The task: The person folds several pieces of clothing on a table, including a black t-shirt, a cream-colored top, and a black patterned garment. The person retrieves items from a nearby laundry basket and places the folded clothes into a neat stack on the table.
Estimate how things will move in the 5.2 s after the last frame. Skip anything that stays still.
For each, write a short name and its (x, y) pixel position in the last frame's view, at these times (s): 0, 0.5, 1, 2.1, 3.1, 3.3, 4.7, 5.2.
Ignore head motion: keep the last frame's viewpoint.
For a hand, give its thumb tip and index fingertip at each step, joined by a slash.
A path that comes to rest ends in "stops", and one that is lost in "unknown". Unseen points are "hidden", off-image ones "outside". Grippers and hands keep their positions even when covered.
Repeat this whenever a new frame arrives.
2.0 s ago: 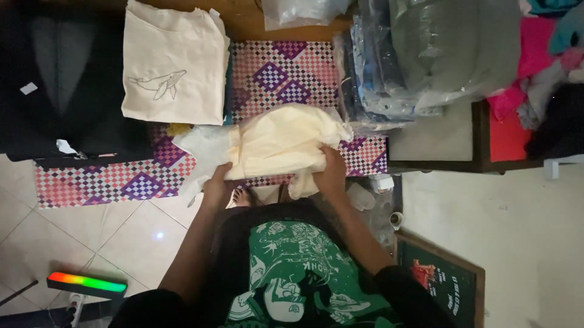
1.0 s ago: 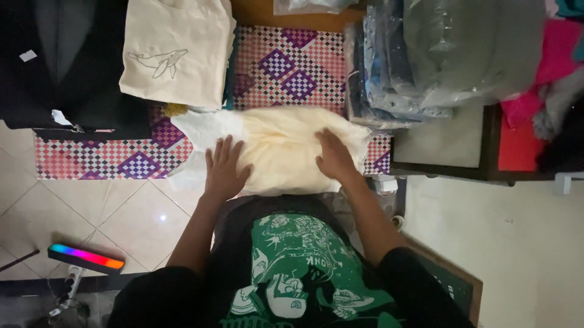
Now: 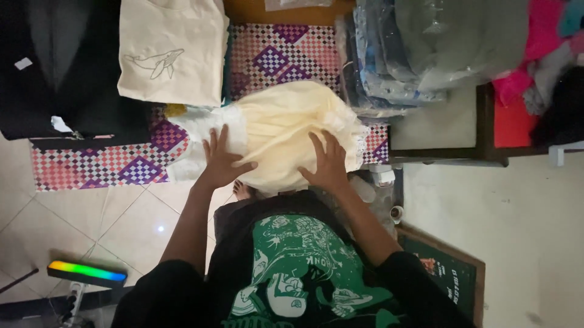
cream dress with white bodice: (274, 138) (274, 135) (273, 135) (281, 133) (281, 145) (282, 146) (290, 142) (279, 139)
left hand: (261, 167)/(247, 157) (245, 167)/(234, 154) (238, 144)/(236, 122) (254, 118)/(239, 95) (243, 130)/(243, 118) (251, 133)/(251, 119) (312, 140)/(321, 129) (270, 126)/(288, 131)
right hand: (299, 168)/(310, 133) (333, 125)/(336, 121) (316, 123)/(310, 103) (315, 107)/(322, 74) (338, 153)/(326, 135) (350, 147)/(348, 132) (341, 141)/(357, 122) (305, 141)/(316, 114)

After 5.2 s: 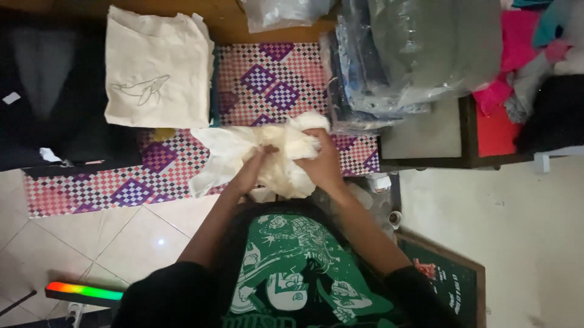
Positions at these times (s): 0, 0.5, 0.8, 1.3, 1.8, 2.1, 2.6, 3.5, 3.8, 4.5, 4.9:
cream dress with white bodice: (269, 157) (256, 156) (254, 157) (273, 152) (275, 125) (279, 136) (275, 135) (275, 134) (276, 134) (279, 112) (183, 57)
left hand: (260, 145)/(279, 148) (226, 151)/(240, 147) (233, 145)/(248, 144) (233, 150)/(222, 140) (238, 106)/(274, 108) (239, 119)/(237, 119) (254, 138)/(245, 137) (257, 114)/(238, 122) (276, 105)/(254, 103) (264, 119)/(239, 90) (110, 36)/(95, 15)
right hand: (294, 159)/(304, 132) (304, 146)/(309, 130) (266, 155)/(269, 148) (300, 149)/(309, 144) (281, 175)/(291, 165) (278, 188)/(284, 180) (301, 129)/(302, 125) (286, 107)/(312, 95) (288, 116)/(298, 112) (294, 127)/(306, 94) (187, 60)/(215, 20)

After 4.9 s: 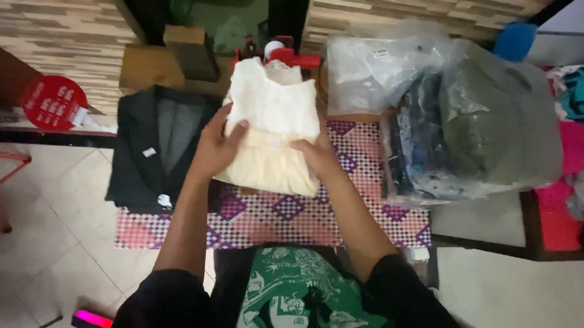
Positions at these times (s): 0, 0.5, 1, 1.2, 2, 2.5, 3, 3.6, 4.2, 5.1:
cream dress with white bodice: (272, 129) (261, 132) (257, 131) (267, 128) stops
left hand: (247, 122)/(235, 105) (251, 134)/(242, 105) (263, 146)/(260, 124) (316, 167)/(314, 140) (545, 230)/(545, 221) outside outside outside outside (506, 222)/(500, 219)
right hand: (288, 139)/(311, 109) (279, 129)/(289, 108) (280, 148)/(284, 126) (330, 167)/(335, 145) (583, 220)/(574, 214) outside outside outside outside outside

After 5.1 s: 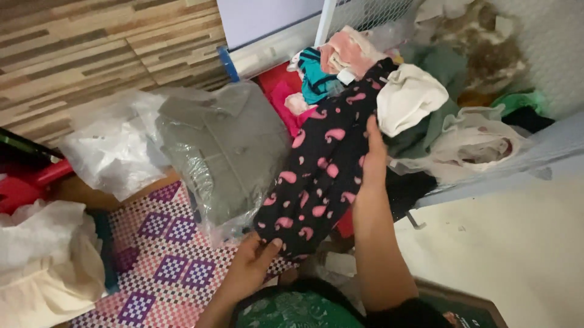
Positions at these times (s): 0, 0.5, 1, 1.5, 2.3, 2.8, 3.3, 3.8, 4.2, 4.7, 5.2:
black pants with pink paisley pattern: (319, 169) (335, 149) (362, 136) (335, 151) (208, 228) outside outside (170, 318) (164, 310) (174, 302) (186, 303)
left hand: (278, 240)/(285, 234) (332, 202)/(301, 148) (337, 174)/(347, 163) (307, 224)/(305, 215) (169, 255)/(198, 229) outside outside outside outside (122, 317)/(93, 315) (101, 326)/outside
right hand: (370, 118)/(367, 116) (326, 155)/(325, 143) (354, 140)/(403, 91) (348, 176)/(343, 160) (238, 302)/(259, 249) (264, 308)/(256, 288) (249, 285)/(226, 274) (274, 305)/(262, 282) (249, 274)/(252, 246) (236, 260)/(253, 254) (286, 226)/(283, 225)

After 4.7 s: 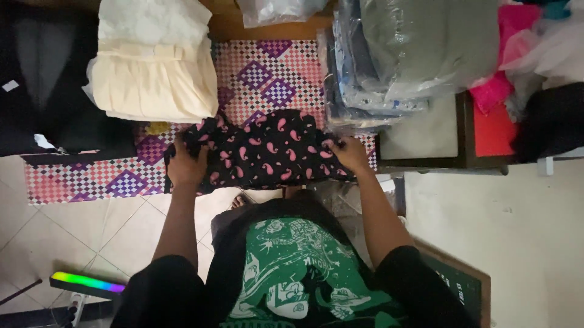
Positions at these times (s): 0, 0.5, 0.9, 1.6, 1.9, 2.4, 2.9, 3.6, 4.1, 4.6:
black pants with pink paisley pattern: (263, 153) (273, 159) (269, 162) (269, 161) (270, 164) (274, 164) (275, 161) (271, 162) (266, 162) (264, 160)
left hand: (205, 147)/(179, 134) (186, 147)/(182, 148) (185, 155)/(181, 161) (221, 141)/(205, 129) (188, 154)/(197, 151) (203, 161)/(164, 144) (169, 138)/(167, 135) (194, 163)/(181, 168) (169, 149)/(165, 149) (164, 132)/(163, 135)
right hand: (325, 142)/(335, 145) (380, 132)/(374, 131) (374, 143)/(379, 138) (336, 160)/(344, 147) (337, 161)/(345, 149) (361, 154)/(380, 141) (380, 140)/(378, 138) (361, 144)/(371, 138) (369, 143)/(372, 149) (360, 145)/(366, 141)

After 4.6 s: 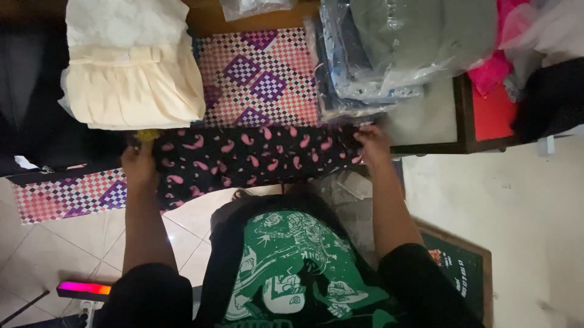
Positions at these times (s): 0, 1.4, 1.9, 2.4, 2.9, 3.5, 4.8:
black pants with pink paisley pattern: (257, 157) (244, 153) (246, 153) (248, 154) (245, 156) (254, 155) (252, 158)
left hand: (150, 136)/(149, 140) (173, 169)/(123, 148) (179, 194)/(181, 176) (195, 200)/(194, 177) (174, 154)/(155, 143) (204, 156)/(203, 138) (218, 174)/(206, 140)
right hand: (355, 133)/(361, 129) (292, 150)/(285, 140) (216, 173)/(213, 169) (211, 167)/(216, 161) (216, 140)/(224, 128) (302, 157)/(305, 145) (346, 137)/(345, 137)

